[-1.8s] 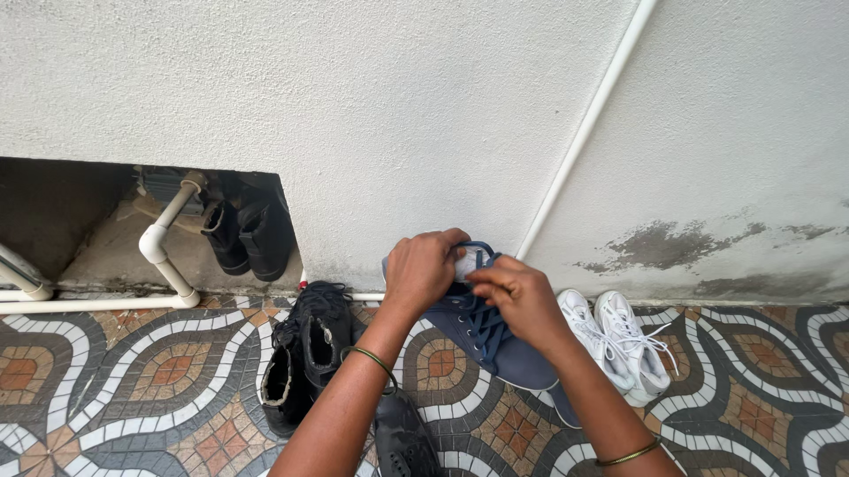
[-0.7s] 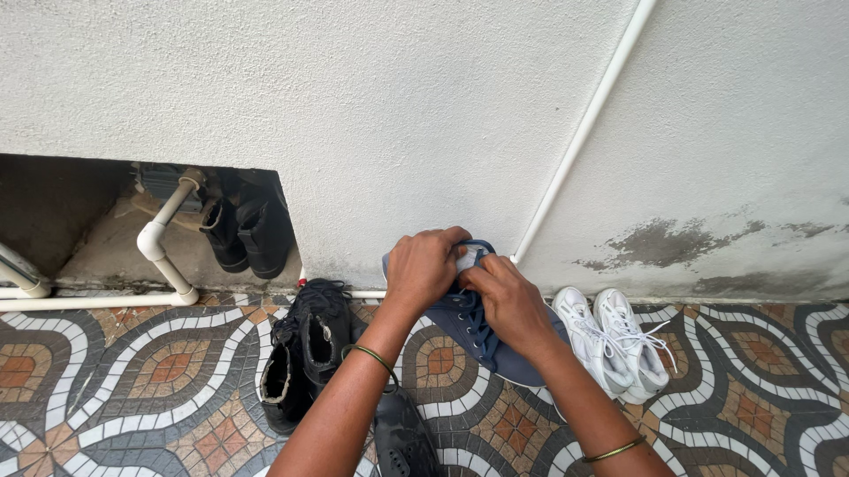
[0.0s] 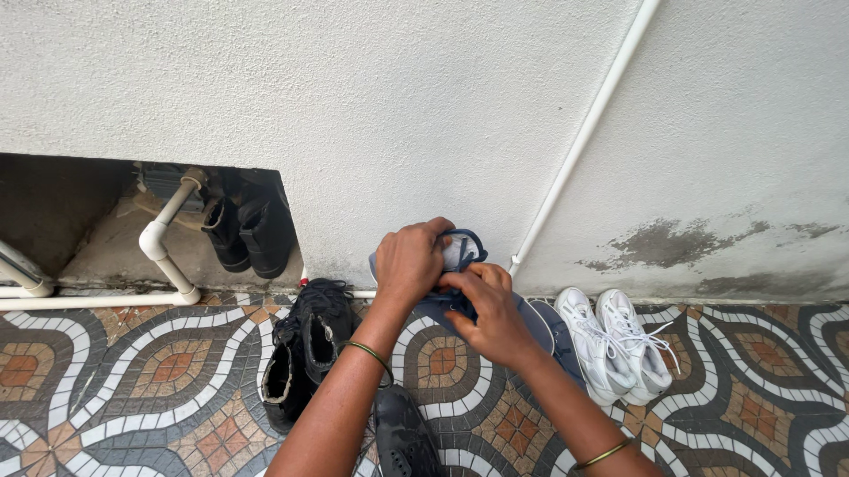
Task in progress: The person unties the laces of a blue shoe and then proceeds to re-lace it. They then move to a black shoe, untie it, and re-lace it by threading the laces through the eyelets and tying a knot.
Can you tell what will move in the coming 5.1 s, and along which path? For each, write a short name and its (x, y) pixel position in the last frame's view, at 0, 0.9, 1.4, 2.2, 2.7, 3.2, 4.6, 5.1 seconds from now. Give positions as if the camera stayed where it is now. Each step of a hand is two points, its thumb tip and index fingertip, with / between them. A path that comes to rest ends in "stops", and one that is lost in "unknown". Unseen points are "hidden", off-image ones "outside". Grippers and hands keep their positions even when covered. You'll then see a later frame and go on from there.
blue canvas lace-up shoe: (458, 291) (461, 289) (453, 294) (476, 366) (480, 335) (474, 337) stops
left hand: (445, 237)/(449, 230) (444, 236)/(447, 230) (429, 235)/(432, 228) (487, 285)/(492, 282) (467, 293)/(453, 282) (468, 318)/(461, 313) (447, 302)/(446, 304) (457, 325)/(451, 318)
right hand: (452, 315)/(448, 284) (446, 304)/(441, 309) (437, 346)/(444, 346) (477, 303)/(481, 292) (501, 297)/(507, 296) (500, 324)/(501, 319) (510, 320)/(510, 316) (503, 335)/(511, 318)

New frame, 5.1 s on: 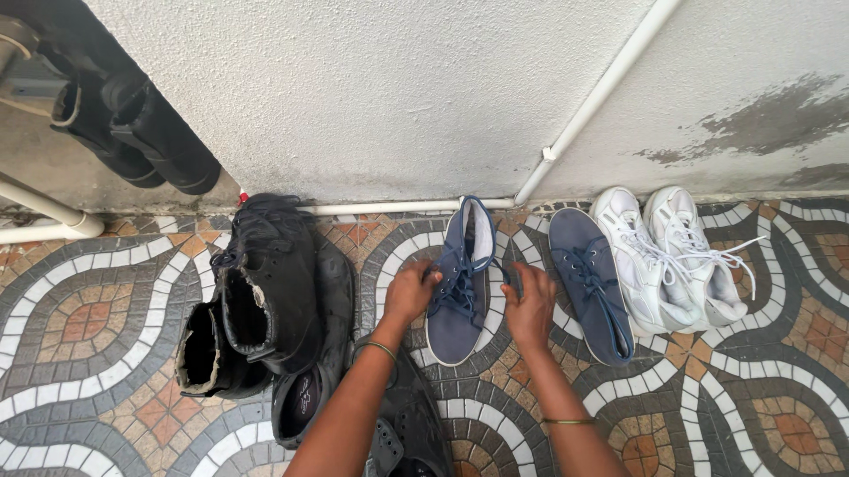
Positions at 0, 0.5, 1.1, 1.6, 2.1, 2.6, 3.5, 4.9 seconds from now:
left hand: (440, 273)/(432, 262) (442, 293)/(429, 273) (437, 277)/(435, 277) (442, 294)/(445, 284) (443, 290)/(448, 286) (444, 312)/(441, 287) (453, 298)/(452, 293) (455, 301)/(452, 293)
right hand: (504, 288)/(517, 266) (469, 302)/(474, 292) (479, 294)/(482, 290) (475, 308)/(484, 295) (467, 303)/(472, 298) (479, 293)/(481, 289) (489, 291)/(490, 287) (473, 295)/(472, 290)

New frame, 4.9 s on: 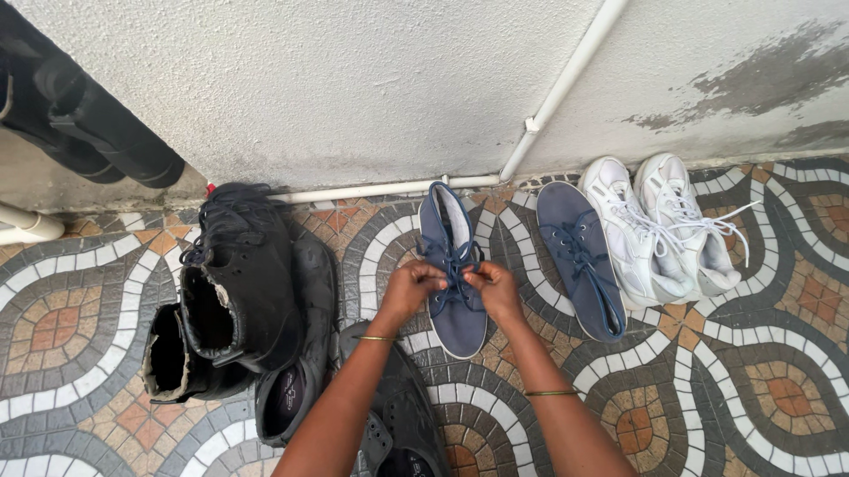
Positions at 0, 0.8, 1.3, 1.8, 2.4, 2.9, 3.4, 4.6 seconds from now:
blue canvas lace-up shoe: (452, 270) (451, 277) (450, 278) (460, 281) (460, 284) stops
left hand: (447, 284)/(444, 275) (440, 269)/(437, 261) (440, 270)/(436, 266) (446, 278)/(435, 266) (450, 271)/(437, 273) (434, 270)/(431, 269) (444, 269)/(434, 281) (459, 280)/(455, 273)
right hand: (466, 276)/(465, 272) (464, 275)/(468, 266) (456, 272)/(459, 271) (475, 260)/(476, 259) (485, 263)/(489, 252) (484, 272)/(480, 264) (503, 269)/(497, 266) (470, 280)/(473, 273)

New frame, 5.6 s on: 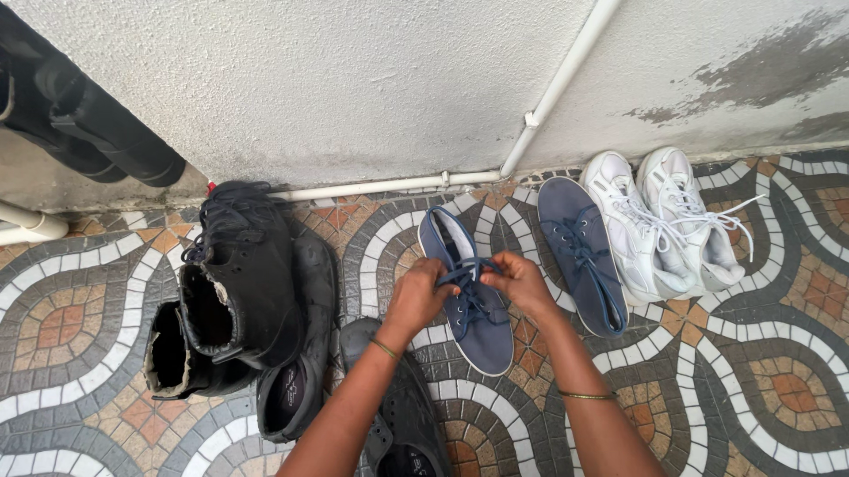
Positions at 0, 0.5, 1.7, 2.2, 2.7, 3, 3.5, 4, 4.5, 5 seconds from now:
blue canvas lace-up shoe: (466, 290) (467, 292) (463, 292) (463, 292) (464, 293) (465, 294) (463, 293) (464, 294) (465, 293) (459, 272)
left hand: (458, 290)/(440, 278) (448, 282)/(441, 276) (443, 279)/(446, 275) (447, 291)/(451, 286) (417, 265)/(417, 269) (424, 286)/(421, 268) (439, 278)/(439, 273) (438, 274)/(437, 280) (394, 282)/(385, 269) (464, 238)/(456, 228)
right hand: (482, 279)/(483, 269) (502, 265)/(502, 260) (466, 294)/(467, 287) (468, 290)/(468, 283) (474, 291)/(474, 288) (477, 289)/(480, 281) (483, 263)/(473, 258) (486, 274)/(481, 271) (552, 249)/(554, 222) (468, 257)/(468, 250)

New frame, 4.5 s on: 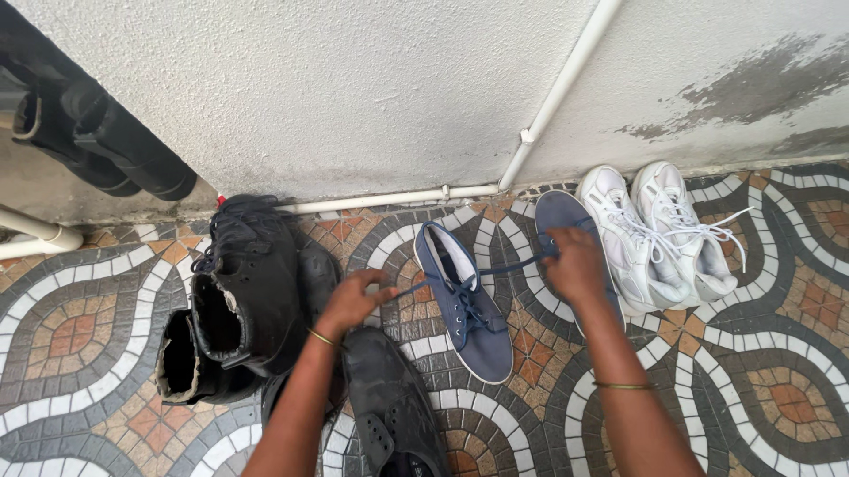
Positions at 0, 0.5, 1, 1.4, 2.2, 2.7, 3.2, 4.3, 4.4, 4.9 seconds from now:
blue canvas lace-up shoe: (463, 301) (456, 281) (456, 276) (455, 277) (451, 278) stops
left hand: (393, 291)/(385, 278) (461, 248)/(454, 238) (427, 253)/(426, 251) (454, 270)/(462, 277) (445, 266)/(448, 276) (451, 273)/(447, 281) (460, 274)/(456, 274) (458, 278)/(462, 276) (457, 281)/(461, 278) (431, 267)/(433, 262)
right hand: (547, 257)/(548, 231) (465, 266)/(465, 260) (502, 249)/(503, 247) (465, 288)/(471, 289) (453, 298)/(450, 294) (461, 280)/(460, 279) (468, 273)/(475, 260) (466, 289)/(467, 266) (459, 283)/(458, 270) (500, 268)/(494, 265)

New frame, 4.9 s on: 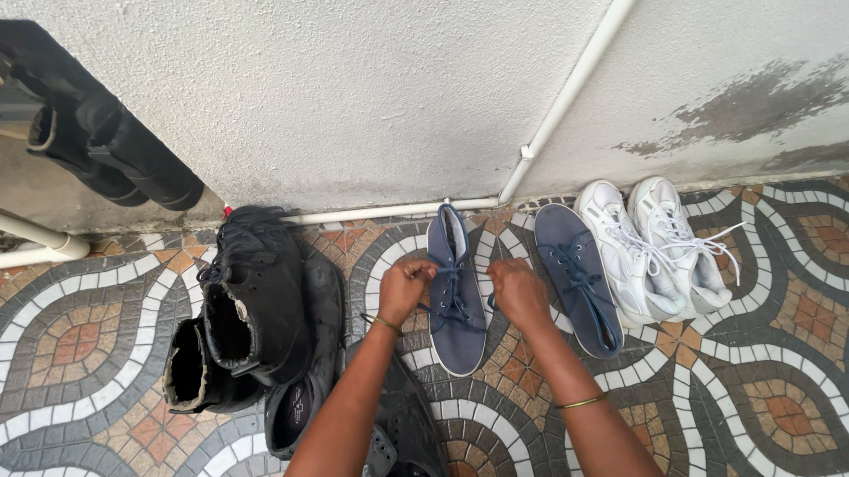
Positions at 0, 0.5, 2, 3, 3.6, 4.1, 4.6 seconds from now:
left hand: (432, 272)/(434, 268) (441, 281)/(443, 285) (450, 276)/(446, 269) (448, 278)/(454, 266) (450, 272)/(446, 269) (452, 276)/(455, 279) (442, 287)/(447, 285)
right hand: (500, 275)/(494, 272) (476, 297)/(471, 293) (454, 270)/(446, 264) (457, 262)/(454, 261) (460, 274)/(459, 260) (450, 287)/(463, 281) (456, 295)/(466, 294)

